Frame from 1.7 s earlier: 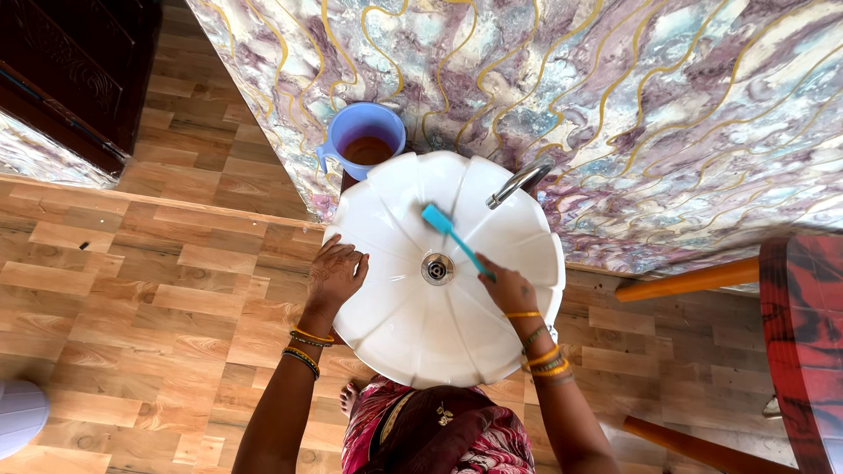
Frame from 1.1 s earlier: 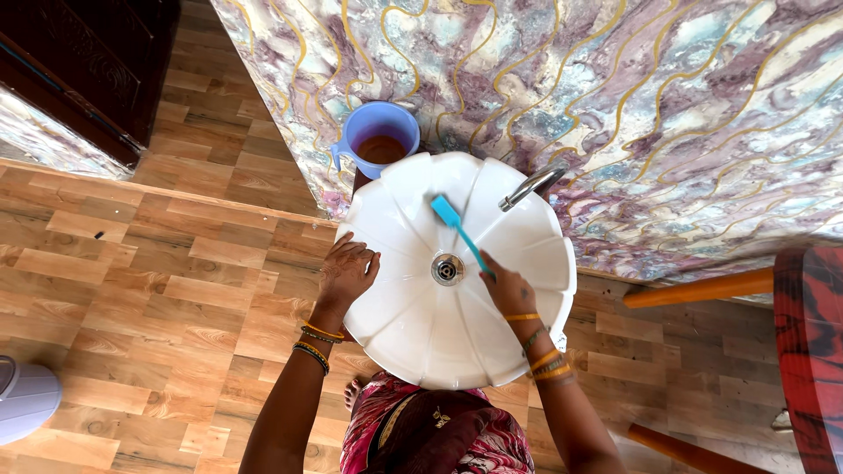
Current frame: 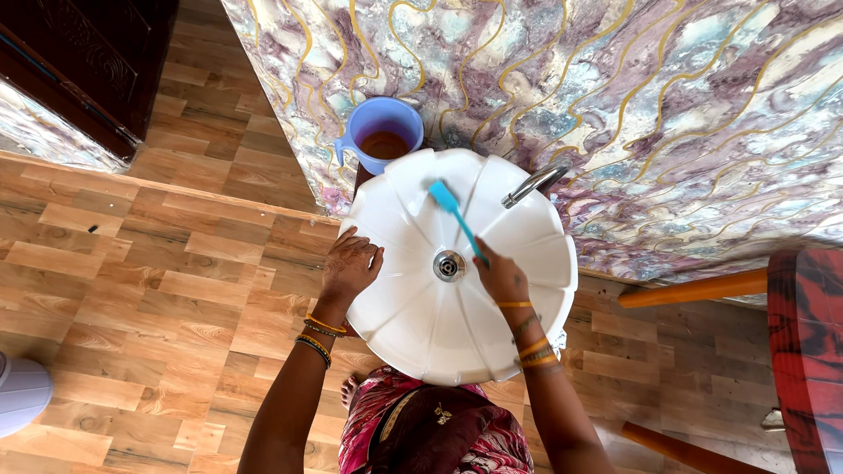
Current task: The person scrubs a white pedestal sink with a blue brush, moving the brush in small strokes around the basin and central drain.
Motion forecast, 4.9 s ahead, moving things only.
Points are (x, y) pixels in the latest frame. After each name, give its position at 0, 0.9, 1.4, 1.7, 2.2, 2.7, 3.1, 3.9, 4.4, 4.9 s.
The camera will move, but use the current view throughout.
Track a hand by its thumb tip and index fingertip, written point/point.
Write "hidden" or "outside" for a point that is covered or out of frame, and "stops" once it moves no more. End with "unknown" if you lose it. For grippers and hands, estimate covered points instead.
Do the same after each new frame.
blue scrub brush: (461, 221) (462, 221) (463, 236) (470, 225) (480, 218) (487, 240) (473, 257) (477, 241) (469, 265) (479, 247)
right hand: (475, 258)/(476, 237) (478, 260)/(480, 239) (488, 277)/(489, 248) (490, 270)/(492, 240) (497, 262)/(501, 235) (511, 277)/(511, 249) (505, 293)/(500, 265) (502, 282)/(501, 253) (498, 302)/(496, 272) (496, 292)/(501, 261)

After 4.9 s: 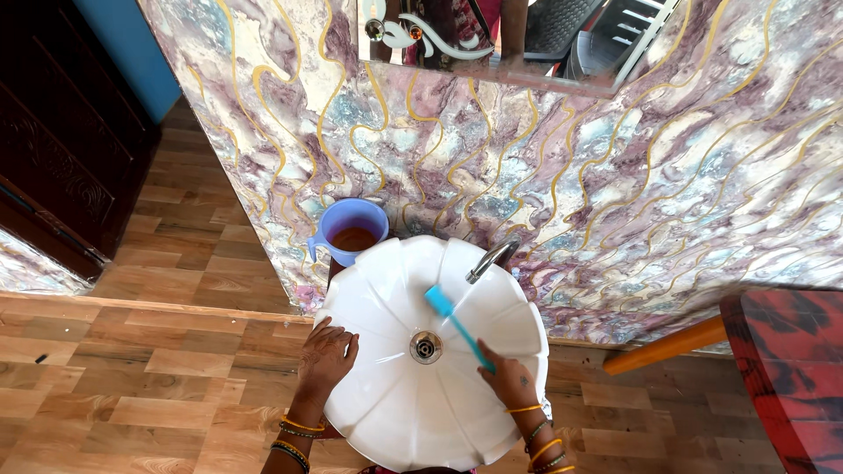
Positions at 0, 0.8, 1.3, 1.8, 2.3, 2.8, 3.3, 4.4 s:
blue scrub brush: (458, 327) (493, 318) (492, 325) (485, 342) (471, 357) (500, 347) (518, 338) (483, 411)
right hand: (480, 369)/(480, 338) (507, 364)/(511, 333) (508, 375)/(513, 344) (506, 390)/(508, 356) (500, 392)/(501, 359) (520, 395)/(524, 362) (533, 392)/(536, 364) (523, 445)/(514, 414)

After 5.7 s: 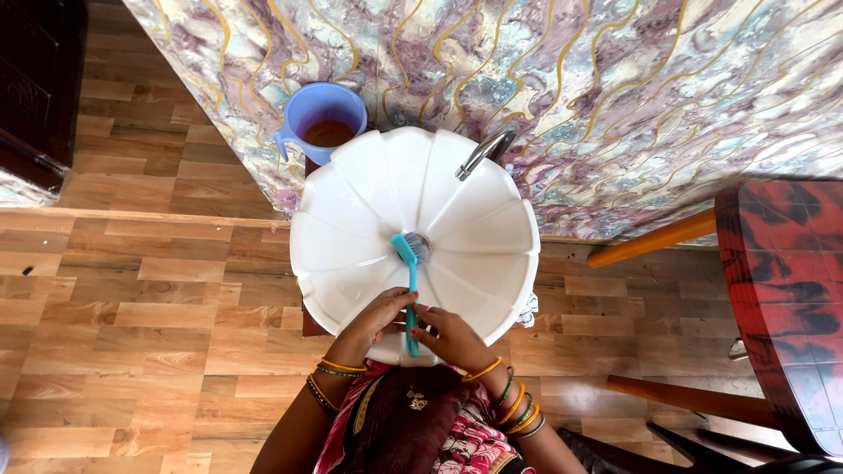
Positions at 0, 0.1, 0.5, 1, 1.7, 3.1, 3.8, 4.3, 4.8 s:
blue scrub brush: (412, 283) (409, 284) (370, 283) (344, 250) (369, 259) (357, 212) (383, 239) (371, 240) (355, 216)
left hand: (414, 293)/(418, 299) (408, 295)/(410, 295) (373, 304)/(361, 283) (345, 293)/(333, 258) (363, 295)/(354, 267) (362, 256)/(351, 230) (382, 273)/(375, 249) (366, 273)/(363, 248) (350, 254)/(348, 229)
right hand: (415, 332)/(411, 307) (430, 318)/(426, 297) (516, 241)/(545, 214) (510, 239)/(536, 211) (509, 242)/(525, 212) stops

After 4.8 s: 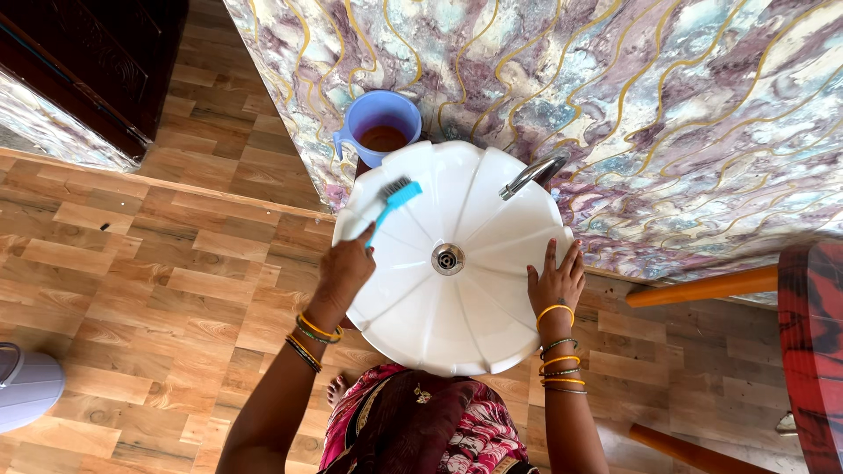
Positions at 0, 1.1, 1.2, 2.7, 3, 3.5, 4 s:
blue scrub brush: (382, 216) (375, 197) (394, 233) (402, 199) (423, 233) (422, 199) (430, 211)
left hand: (372, 252)/(374, 228) (363, 237)/(365, 211) (380, 260)/(385, 236) (383, 232)/(387, 205) (404, 261)/(410, 237) (405, 230)/(409, 204) (411, 244)/(417, 218)

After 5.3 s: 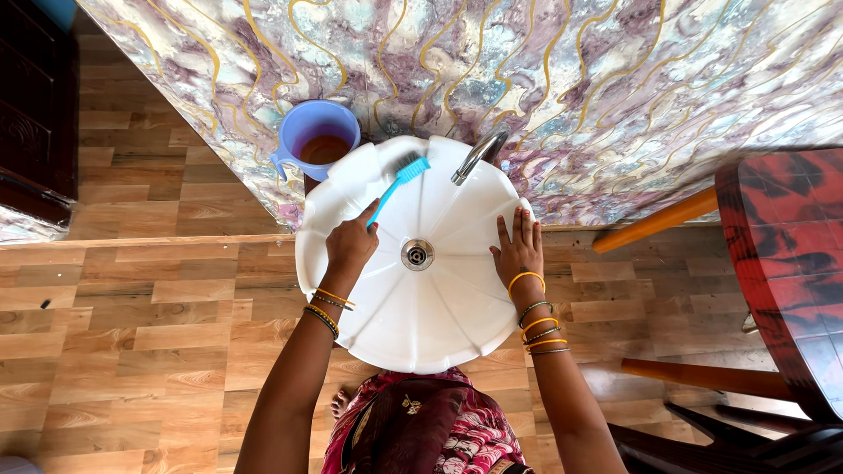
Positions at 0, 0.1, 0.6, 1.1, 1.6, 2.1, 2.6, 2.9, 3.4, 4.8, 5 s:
blue scrub brush: (390, 191) (391, 192) (388, 188) (392, 229) (396, 181) (397, 231) (428, 182) (410, 224) (433, 183) (411, 235) (434, 212)
left hand: (375, 225)/(376, 198) (377, 230)/(377, 203) (373, 224)/(374, 197) (375, 261)/(378, 237) (383, 219)/(380, 192) (382, 267)/(381, 240) (410, 221)/(412, 193) (392, 258)/(394, 232) (416, 217)/(421, 188) (388, 261)/(393, 238) (410, 240)/(417, 217)

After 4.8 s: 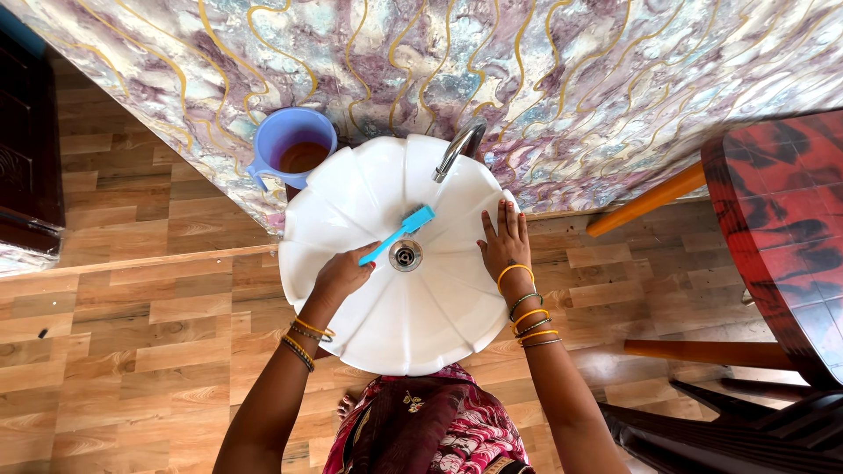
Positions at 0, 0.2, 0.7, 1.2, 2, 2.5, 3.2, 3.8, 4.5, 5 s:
blue scrub brush: (395, 237) (417, 213) (387, 235) (405, 228) (399, 234) (412, 229) (420, 216) (394, 195) (397, 189) (366, 198)
left hand: (374, 264)/(378, 242) (394, 242)/(400, 218) (364, 261)/(373, 238) (382, 252)/(390, 229) (374, 262)/(380, 240) (386, 253)/(396, 233) (397, 243)/(404, 219) (377, 231)/(378, 206) (382, 224)/(384, 197) (356, 240)/(353, 214)

